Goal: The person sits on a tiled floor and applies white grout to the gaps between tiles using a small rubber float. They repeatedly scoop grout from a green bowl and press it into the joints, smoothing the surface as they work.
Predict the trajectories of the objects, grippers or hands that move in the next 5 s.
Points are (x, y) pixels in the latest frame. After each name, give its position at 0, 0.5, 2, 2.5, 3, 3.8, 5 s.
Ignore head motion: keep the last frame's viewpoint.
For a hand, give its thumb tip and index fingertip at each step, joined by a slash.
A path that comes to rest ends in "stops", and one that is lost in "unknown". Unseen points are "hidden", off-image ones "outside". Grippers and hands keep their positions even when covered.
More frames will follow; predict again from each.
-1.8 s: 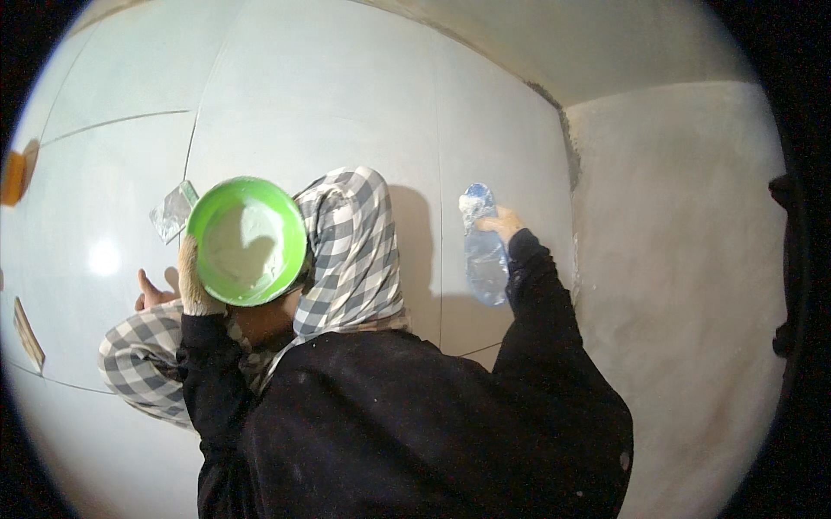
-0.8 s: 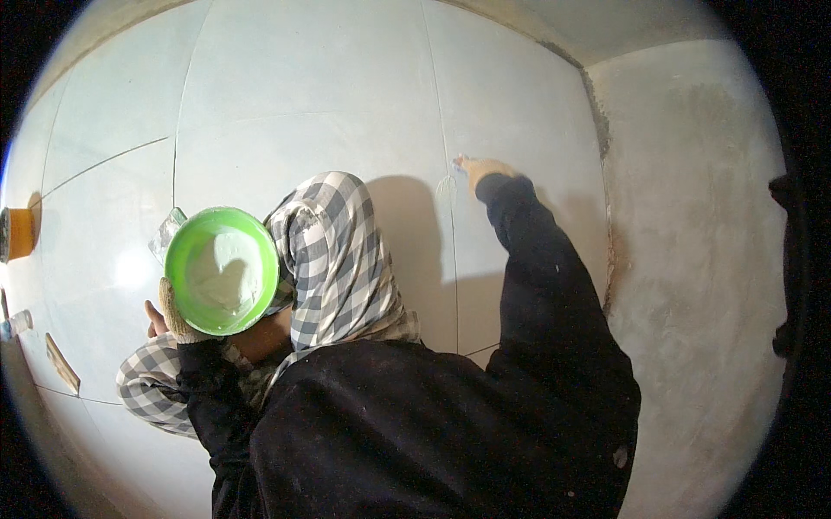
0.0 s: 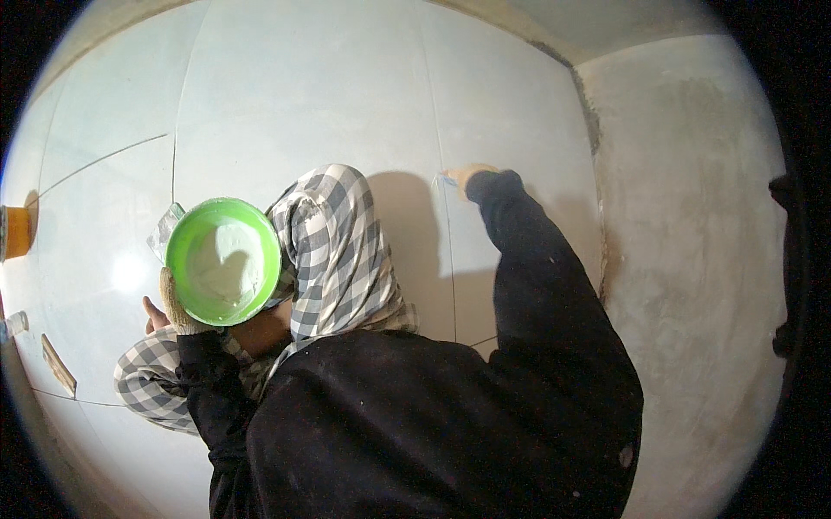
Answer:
green plastic bowl: (223, 261) (236, 269) (242, 263) (238, 253) (213, 269) (217, 272) (224, 267)
blue and white rubber flip-flop: (452, 180) (485, 251) (305, 296) (499, 249) (450, 215) (449, 210) (438, 190)
left hand: (148, 296)/(168, 271) (156, 274)/(185, 248) (217, 287)/(216, 234) (175, 277)/(196, 254) (150, 290)/(170, 274) (191, 292)/(170, 276) (190, 304)/(173, 275)
right hand: (454, 187)/(448, 178) (469, 243)/(455, 224) (300, 309)/(280, 302) (483, 227)/(484, 213) (452, 220)/(456, 201) (457, 221)/(448, 206) (428, 191)/(440, 190)

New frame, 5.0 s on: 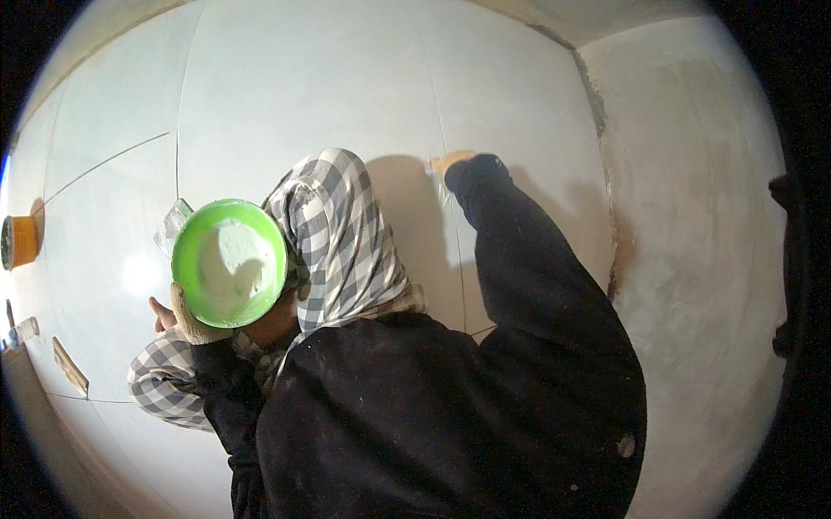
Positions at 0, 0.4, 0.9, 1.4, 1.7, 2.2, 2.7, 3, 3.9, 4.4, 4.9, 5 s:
green plastic bowl: (230, 263) (225, 256) (225, 257) (223, 261) (221, 254) (219, 251) (218, 256) (217, 251) (207, 250) stops
blue and white rubber flip-flop: (438, 167) (489, 259) (460, 257) (451, 191) (483, 282) (455, 288) (451, 246) (476, 269) (487, 320) (471, 300) (458, 324) (466, 331)
left hand: (199, 303)/(180, 277) (197, 286)/(175, 267) (196, 284)/(172, 266) (174, 301)/(169, 275) (180, 285)/(174, 263) (156, 293)/(172, 262) (159, 287)/(171, 258) (154, 287)/(168, 258) (147, 276)/(170, 249) (148, 275)/(173, 245) stops
right hand: (428, 170)/(440, 167) (477, 257)/(472, 241) (463, 253)/(461, 248) (440, 190)/(456, 190) (478, 284)/(473, 271) (450, 279)/(457, 276) (445, 249)/(453, 247) (469, 276)/(466, 266) (480, 302)/(481, 290) (458, 290)/(461, 286) (455, 321)/(463, 319) (465, 325)/(473, 325)

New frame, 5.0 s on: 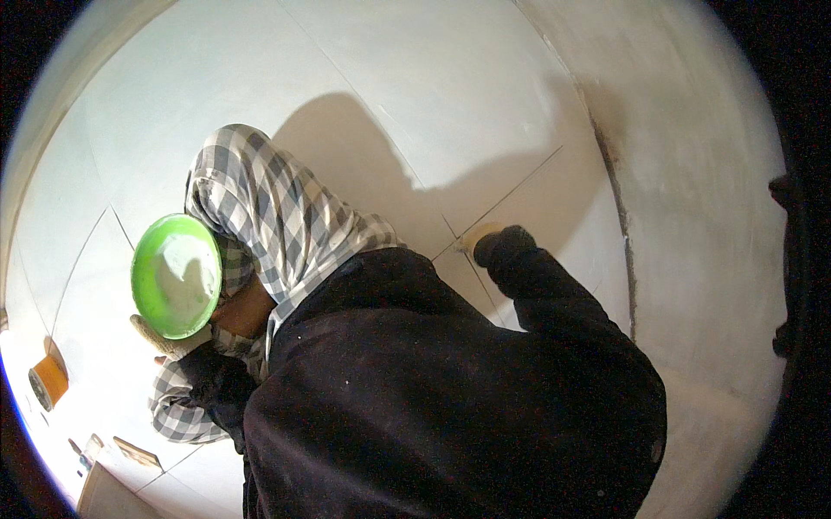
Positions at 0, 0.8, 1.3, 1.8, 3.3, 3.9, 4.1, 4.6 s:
green plastic bowl: (175, 276) (168, 272) (171, 274) (171, 272) (170, 277) (184, 278) (193, 272) (204, 250)
blue and white rubber flip-flop: (465, 245) (462, 237) (455, 191) (474, 219) (484, 240) (425, 198) (337, 177) (250, 220)
left hand: (136, 322)/(149, 284) (128, 321)/(142, 280) (128, 320)/(145, 279) (128, 319)/(142, 281) (131, 319)/(142, 281) (135, 314)/(149, 280) (142, 303)/(158, 271) (153, 276)/(167, 248)
right hand: (460, 240)/(470, 237) (438, 235)/(438, 208) (433, 196)/(438, 188) (444, 221)/(446, 215) (473, 242)/(479, 239) (422, 186)/(396, 167) (330, 181)/(306, 153) (260, 239)/(223, 254)

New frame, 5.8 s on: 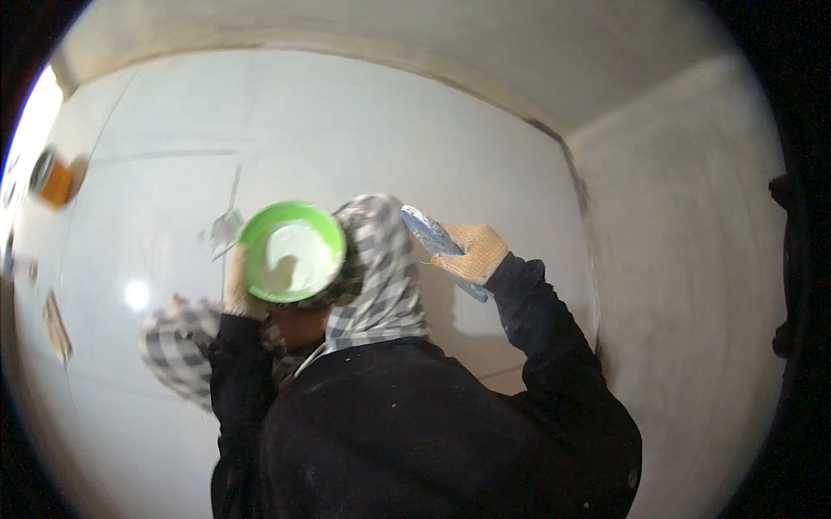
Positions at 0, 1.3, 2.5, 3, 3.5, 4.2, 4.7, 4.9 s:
green plastic bowl: (292, 252) (561, 37) (216, 211) (227, 198) (233, 185) (243, 179) (241, 177) (235, 177)
blue and white rubber flip-flop: (444, 252) (460, 440) (501, 245) (489, 213) (514, 288) (497, 297) (497, 234) (491, 244)
left hand: (240, 244)/(262, 229) (547, 19)/(559, 38) (199, 231)/(213, 211) (209, 209)/(219, 201) (211, 201)/(223, 190) (221, 194)/(230, 183) (216, 189)/(228, 179) (210, 192)/(224, 183)
right hand: (441, 263)/(437, 230) (451, 425)/(470, 432) (496, 235)/(502, 231) (478, 218)/(468, 207) (496, 302)/(481, 296) (474, 309)/(467, 304) (480, 232)/(472, 225) (473, 250)/(467, 245)

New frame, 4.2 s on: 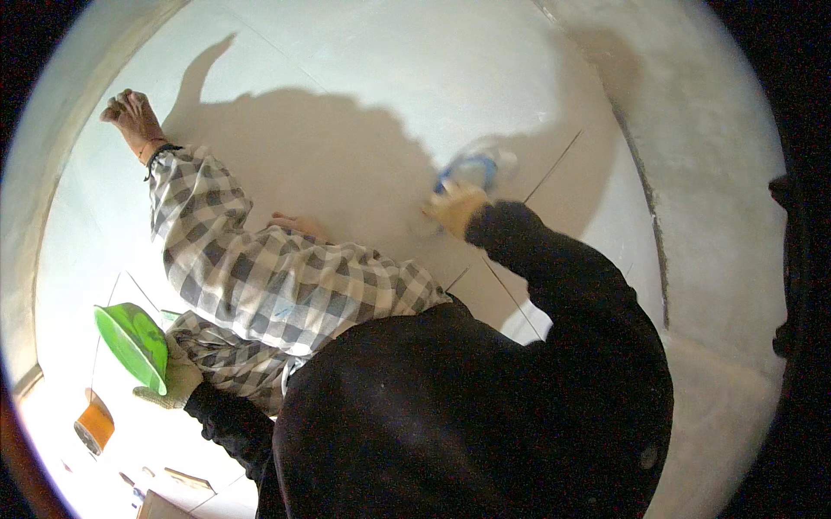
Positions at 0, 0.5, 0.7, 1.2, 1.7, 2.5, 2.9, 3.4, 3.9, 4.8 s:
green plastic bowl: (132, 345) (132, 337) (131, 341) (127, 327) (120, 332) (137, 297) (191, 76) (324, 187) (376, 203) (344, 208)
blue and white rubber flip-flop: (467, 178) (415, 96) (416, 111) (542, 308) (516, 305) (621, 243) (585, 149) (722, 313) hidden (456, 225)
left hand: (134, 390)/(134, 349) (131, 380)/(132, 342) (131, 386)/(133, 347) (124, 371)/(127, 330) (130, 379)/(122, 331) (131, 339)/(132, 287) (87, 168)/(163, 47) (237, 223)/(283, 146) (300, 203)/(339, 179) (291, 226)/(316, 207)
right hand: (443, 214)/(434, 208) (388, 112)/(373, 107) (397, 138)/(388, 133) (525, 310)/(515, 300) (520, 308)/(520, 299) (631, 232)/(649, 226) (575, 159)/(588, 134) (742, 283)/(775, 250) unknown

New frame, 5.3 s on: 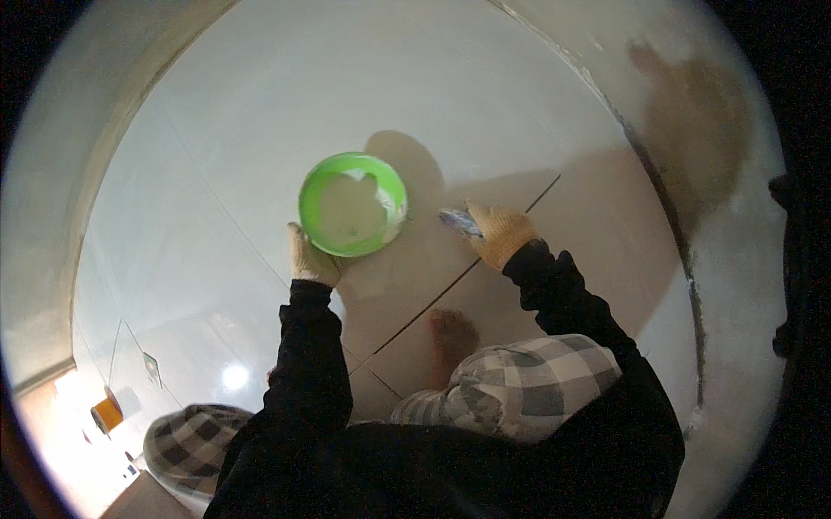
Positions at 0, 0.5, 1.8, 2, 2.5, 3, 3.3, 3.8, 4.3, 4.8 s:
green plastic bowl: (353, 204) (368, 195) (396, 177) (394, 174) (345, 185) (336, 194) (337, 193) stops
blue and white rubber flip-flop: (471, 228) (494, 216) (468, 215) (466, 225) (617, 195) (588, 164) (586, 204) (573, 156) (574, 138) (578, 152)
left hand: (285, 221)/(330, 204) (306, 198)/(339, 186) (373, 150)/(367, 158) (363, 155)/(359, 158) (277, 191)/(313, 182) (291, 178)/(312, 169) (292, 174)/(313, 164) (280, 181)/(307, 173) (284, 177)/(309, 167) (290, 172)/(310, 163)
right hand: (470, 239)/(472, 207) (489, 225)/(494, 197) (442, 221)/(441, 201) (441, 230)/(436, 204) (602, 165)/(607, 145) (577, 166)/(580, 148) (582, 197)/(572, 181) (580, 164)/(566, 146) (578, 147)/(563, 129) (580, 154)/(572, 134)

